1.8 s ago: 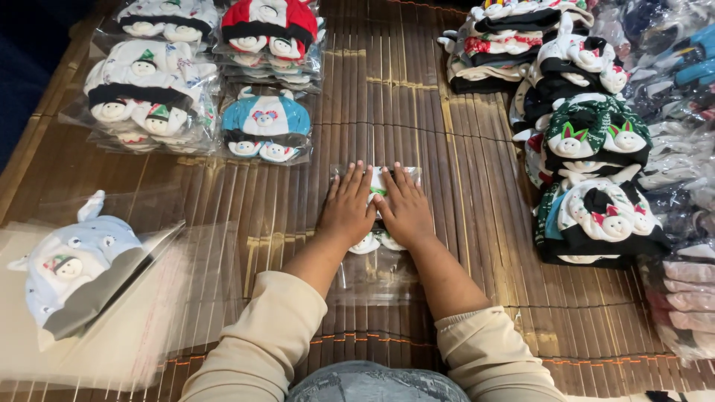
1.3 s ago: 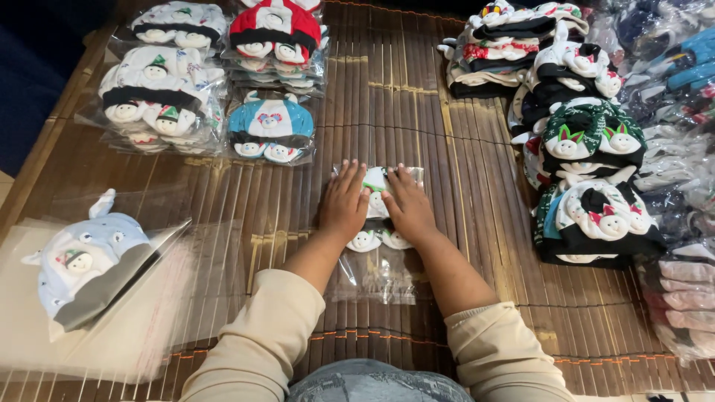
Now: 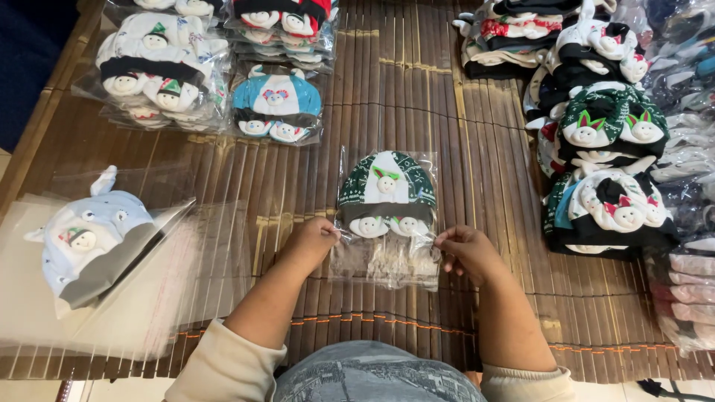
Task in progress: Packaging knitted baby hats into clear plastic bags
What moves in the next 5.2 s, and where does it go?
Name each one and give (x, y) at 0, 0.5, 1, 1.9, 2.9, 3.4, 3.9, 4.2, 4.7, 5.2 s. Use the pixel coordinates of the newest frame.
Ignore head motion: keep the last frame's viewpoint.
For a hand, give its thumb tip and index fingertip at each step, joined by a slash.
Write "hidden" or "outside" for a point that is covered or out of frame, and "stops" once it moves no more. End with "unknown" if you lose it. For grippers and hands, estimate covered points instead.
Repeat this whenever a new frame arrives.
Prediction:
left hand: (336, 239)/(336, 235) (336, 235)/(338, 230) (334, 225)/(335, 216) (336, 225)/(339, 222) (332, 226)/(331, 210) (333, 218)/(332, 199) (330, 220)/(334, 201) (331, 223)/(334, 205) (383, 180)/(385, 145) (383, 181)/(385, 150)
right hand: (440, 243)/(441, 241) (441, 242)/(441, 239) (451, 234)/(449, 230) (447, 236)/(448, 231) (437, 235)/(439, 235) (443, 241)/(436, 232) (449, 245)/(433, 233) (448, 246)/(433, 231) (391, 176)/(394, 149) (388, 180)/(391, 154)

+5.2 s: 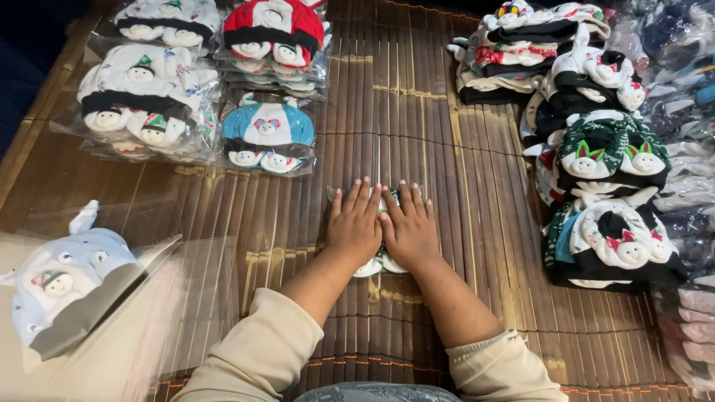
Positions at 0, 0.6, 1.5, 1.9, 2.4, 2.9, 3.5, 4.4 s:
green knitted hat set in clear bag: (380, 228) (380, 227) (380, 228) (380, 227) (380, 228) (379, 228) (379, 231) (372, 253)
left hand: (378, 217)/(378, 186) (379, 214)/(378, 186) (378, 214)/(377, 187) (378, 214)/(377, 187) (377, 210)/(365, 177) (329, 194)/(334, 173) (288, 189)/(311, 173) (346, 250)/(331, 241)
right hand: (383, 217)/(385, 190) (385, 213)/(385, 190) (385, 213)/(384, 192) (385, 212)/(384, 193) (391, 203)/(400, 184) (419, 198)/(414, 183) (365, 283)/(366, 235) (360, 311)/(355, 270)

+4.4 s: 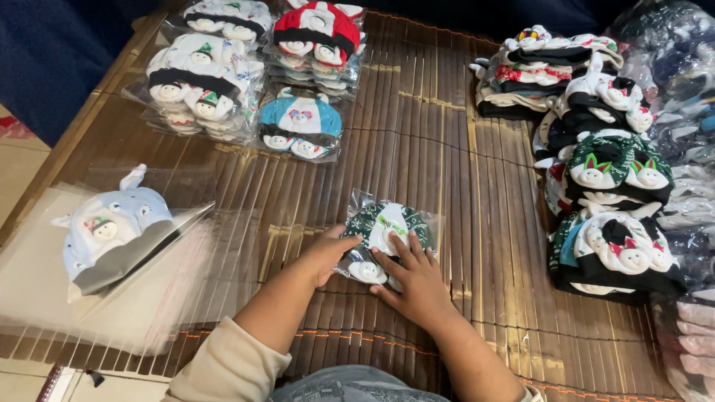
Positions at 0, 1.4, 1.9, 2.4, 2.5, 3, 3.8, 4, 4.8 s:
green knitted hat set in clear bag: (387, 241) (313, 122) (303, 115) stops
white eared hat with black brim: (614, 254) (614, 254) (614, 254) (614, 254) (614, 254) (614, 254) (633, 256) (634, 254) (651, 229)
white bootie with red bow: (623, 246) (623, 246) (623, 246) (623, 246) (623, 246) (623, 246) (641, 248) (639, 245) (652, 227)
white bootie with red bow: (655, 245) (655, 245) (655, 245) (655, 245) (655, 245) (655, 245) (679, 250) (676, 244) (683, 224)
left hand: (363, 235)/(347, 228) (355, 165)/(344, 130) (337, 159)/(326, 123) (375, 195)/(365, 157) (381, 208)/(373, 170) (382, 214)/(373, 181) stops
right hand: (371, 289)/(371, 250) (411, 262)/(426, 237) (413, 260)/(427, 237) (414, 259)/(428, 237) (414, 260)/(429, 237) (420, 260)/(433, 237) (636, 297)/(646, 256) (634, 298)/(644, 257) (704, 262)/(695, 229)

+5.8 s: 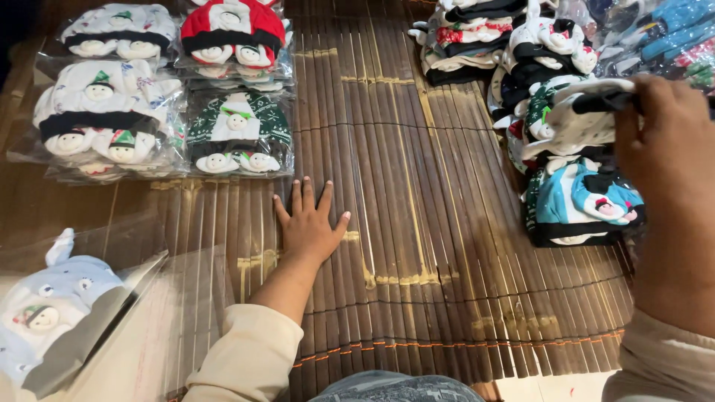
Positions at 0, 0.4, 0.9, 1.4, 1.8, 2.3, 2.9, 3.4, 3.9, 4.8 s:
white eared hat with black brim: (581, 117) (404, 160) (362, 223) (360, 224) (364, 220) (362, 226) (365, 226) (361, 225) (366, 217) (354, 202)
white bootie with red bow: hidden hidden (345, 226) (347, 227) (344, 222) (280, 209) (286, 224) stops
white bootie with red bow: hidden hidden (373, 218) (379, 219) (380, 218) (394, 219) (444, 201) (436, 221) stops
left hand: (345, 215)/(326, 182) (338, 210)/(323, 185) (318, 203)/(310, 182) (303, 202)/(310, 193) (369, 256)/(360, 216) (287, 228)/(276, 199) (338, 258)/(340, 231) (333, 252)/(333, 242) (329, 234)/(332, 231) (333, 227)/(348, 206)
right hand: (633, 107)/(641, 84) (424, 141)/(423, 126) (343, 266)/(343, 234) (371, 256)/(371, 223) (372, 257)/(373, 228) (412, 225)/(402, 219) (453, 214)/(458, 200) (390, 263)/(392, 239) (418, 233)/(402, 217) (394, 222)/(371, 205)

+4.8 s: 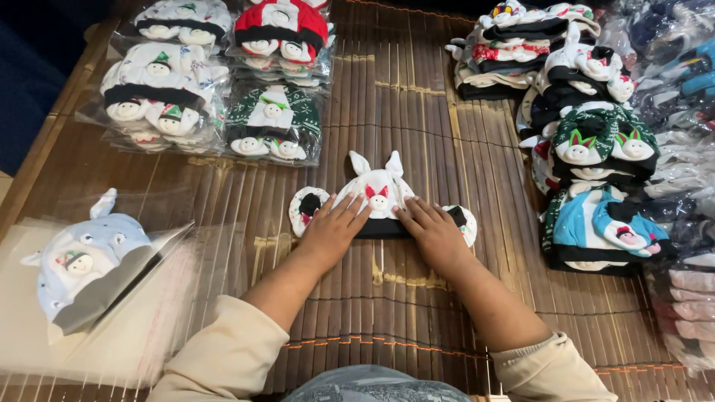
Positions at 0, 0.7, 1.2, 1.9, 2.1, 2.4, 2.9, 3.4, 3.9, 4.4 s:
white eared hat with black brim: (378, 203) (377, 217) (377, 215) (380, 218) (383, 218) (383, 218) (383, 220) (384, 219) (391, 213) (389, 213)
white bootie with red bow: (459, 223) (459, 223) (459, 223) (459, 223) (456, 230) (454, 227) (455, 227) (477, 232) (395, 240) (407, 243)
left hand: (354, 224)/(371, 206) (354, 248)/(375, 224) (375, 233)/(378, 201) (385, 239)/(381, 201) (384, 255)/(388, 217) (375, 253)/(387, 223) (377, 245)/(390, 221) (380, 241)/(391, 220) (380, 220)/(387, 214) (400, 225)/(404, 204)
right hand: (415, 227)/(394, 208) (416, 244)/(399, 225) (382, 229)/(379, 202) (402, 234)/(404, 204) (439, 247)/(446, 213) (447, 254)/(454, 222) (457, 242)/(455, 227) (509, 235)/(499, 234) (388, 266)/(377, 247) (393, 260)/(389, 246)

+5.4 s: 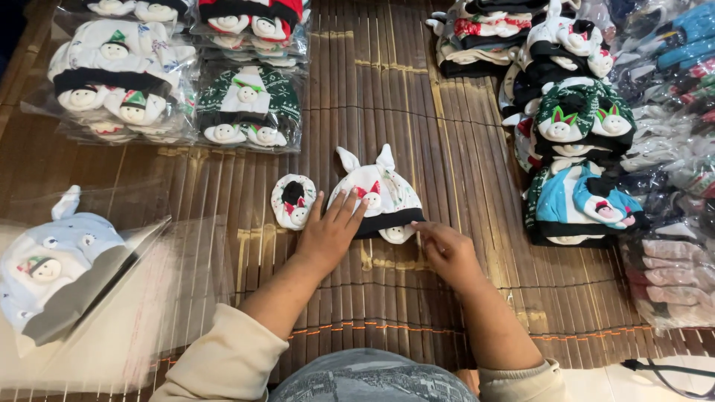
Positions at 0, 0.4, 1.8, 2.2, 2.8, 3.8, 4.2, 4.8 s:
white bootie with red bow: (294, 201) (294, 201) (294, 201) (297, 194) (365, 174) (413, 197) (371, 220) (364, 214)
left hand: (352, 220)/(367, 199) (351, 223)/(366, 200) (344, 223)/(347, 212) (350, 223)/(352, 198) (349, 224)/(360, 204) (356, 225)/(352, 214) (346, 219)/(346, 215) (343, 198)/(344, 198)
right hand: (428, 239)/(415, 229) (417, 231)/(419, 213) (337, 204)/(345, 174) (294, 223)/(292, 193) (387, 178)/(384, 169) (415, 211)/(421, 188) (366, 236)/(359, 216) (354, 238)/(349, 214)

